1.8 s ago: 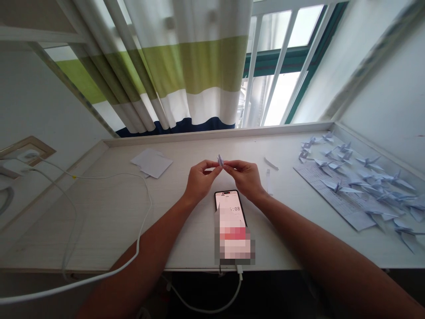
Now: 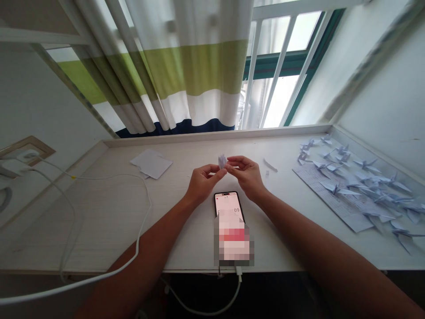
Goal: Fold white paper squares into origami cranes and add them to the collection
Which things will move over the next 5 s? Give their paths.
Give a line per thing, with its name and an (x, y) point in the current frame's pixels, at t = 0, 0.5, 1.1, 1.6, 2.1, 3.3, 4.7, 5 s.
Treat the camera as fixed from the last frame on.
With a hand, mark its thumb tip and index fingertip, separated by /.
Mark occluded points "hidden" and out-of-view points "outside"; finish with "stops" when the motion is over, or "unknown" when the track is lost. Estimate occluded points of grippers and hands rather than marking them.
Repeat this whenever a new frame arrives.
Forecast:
left hand: (227, 170)/(226, 170) (225, 168)/(225, 170) (222, 168)/(223, 174) (228, 172)/(228, 180) (221, 165)/(222, 171) (226, 171)/(227, 178) (225, 173)/(225, 167) (224, 171)/(225, 168)
right hand: (224, 166)/(227, 160) (225, 166)/(228, 161) (229, 161)/(228, 155) (226, 164)/(224, 155) (222, 171)/(219, 174) (223, 170)/(226, 151) (221, 170)/(224, 178) (220, 171)/(225, 179)

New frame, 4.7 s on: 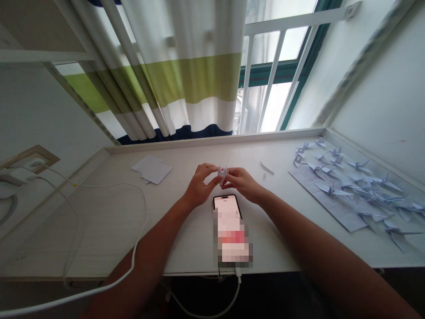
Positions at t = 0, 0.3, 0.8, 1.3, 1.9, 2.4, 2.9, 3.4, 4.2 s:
left hand: (223, 177)/(223, 171) (222, 175)/(223, 172) (219, 169)/(217, 167) (217, 167)/(217, 166) (207, 162)/(214, 165) (212, 165)/(215, 164) (213, 167)/(215, 162) (212, 170)/(210, 165) (214, 166)/(213, 167)
right hand: (219, 174)/(222, 182) (218, 175)/(223, 183) (218, 173)/(217, 173) (216, 176)/(218, 179) stops

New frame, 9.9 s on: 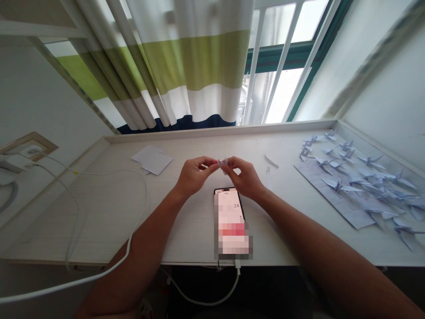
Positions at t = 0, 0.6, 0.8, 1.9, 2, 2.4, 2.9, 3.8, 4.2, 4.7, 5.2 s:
left hand: (222, 166)/(218, 163) (220, 165)/(217, 165) (220, 165)/(217, 165) (215, 161)/(215, 161) (214, 159)/(214, 158) (217, 164)/(217, 166) (214, 162)/(215, 167) (216, 163)/(216, 168) (220, 165)/(216, 171) (215, 160)/(219, 168) (222, 162)/(222, 163)
right hand: (221, 165)/(222, 169) (220, 166)/(221, 168) (220, 167)/(222, 170) (219, 168)/(220, 172) (220, 168)/(221, 171) (219, 168)/(220, 173) (220, 170)/(221, 175) (219, 169)/(220, 176) (218, 170)/(222, 179) (223, 162)/(223, 170) (225, 159)/(221, 164)

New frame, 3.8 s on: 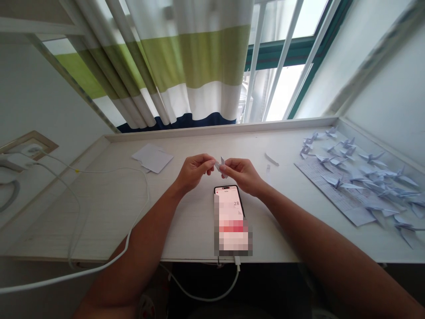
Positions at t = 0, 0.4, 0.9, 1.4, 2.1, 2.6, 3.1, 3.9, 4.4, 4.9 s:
white origami crane: (220, 165) (220, 165) (223, 161) (224, 157) (221, 160) (219, 158) (217, 158) (217, 160) stops
left hand: (216, 161)/(215, 166) (220, 163)/(216, 169) (215, 158)/(219, 166) (221, 160)/(222, 161) (221, 160)/(218, 158) (220, 158)/(216, 157) (216, 156)/(212, 157) (216, 161)/(216, 159) stops
right hand: (219, 167)/(220, 173) (218, 167)/(222, 177) (223, 160)/(223, 168) (225, 156)/(221, 162) (224, 158)/(221, 158) (228, 155)/(222, 156) (231, 153)/(228, 153) (226, 159)/(227, 161) (225, 159)/(226, 160) (226, 158)/(229, 154)

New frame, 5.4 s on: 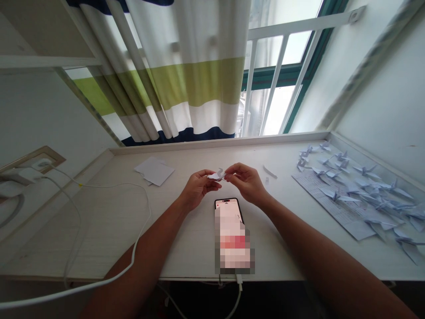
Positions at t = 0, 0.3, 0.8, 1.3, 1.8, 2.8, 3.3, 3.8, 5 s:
white origami crane: (217, 175) (217, 176) (216, 175) (215, 175) (218, 177) (223, 176) (224, 173) (227, 177) (260, 172)
left hand: (219, 178)/(217, 175) (218, 178)/(217, 175) (217, 178)/(216, 175) (216, 178)/(215, 174) (220, 180)/(219, 178) (223, 176)/(220, 175) (223, 173)/(220, 173) (227, 179)/(225, 181) (258, 167)/(257, 167)
right hand: (224, 176)/(226, 174) (224, 175)/(225, 177) (223, 178)/(225, 177) (223, 178)/(220, 174) (228, 176)/(222, 176) (228, 170)/(229, 171) (231, 167)/(227, 163) (229, 168)/(230, 174) (264, 168)/(261, 168)

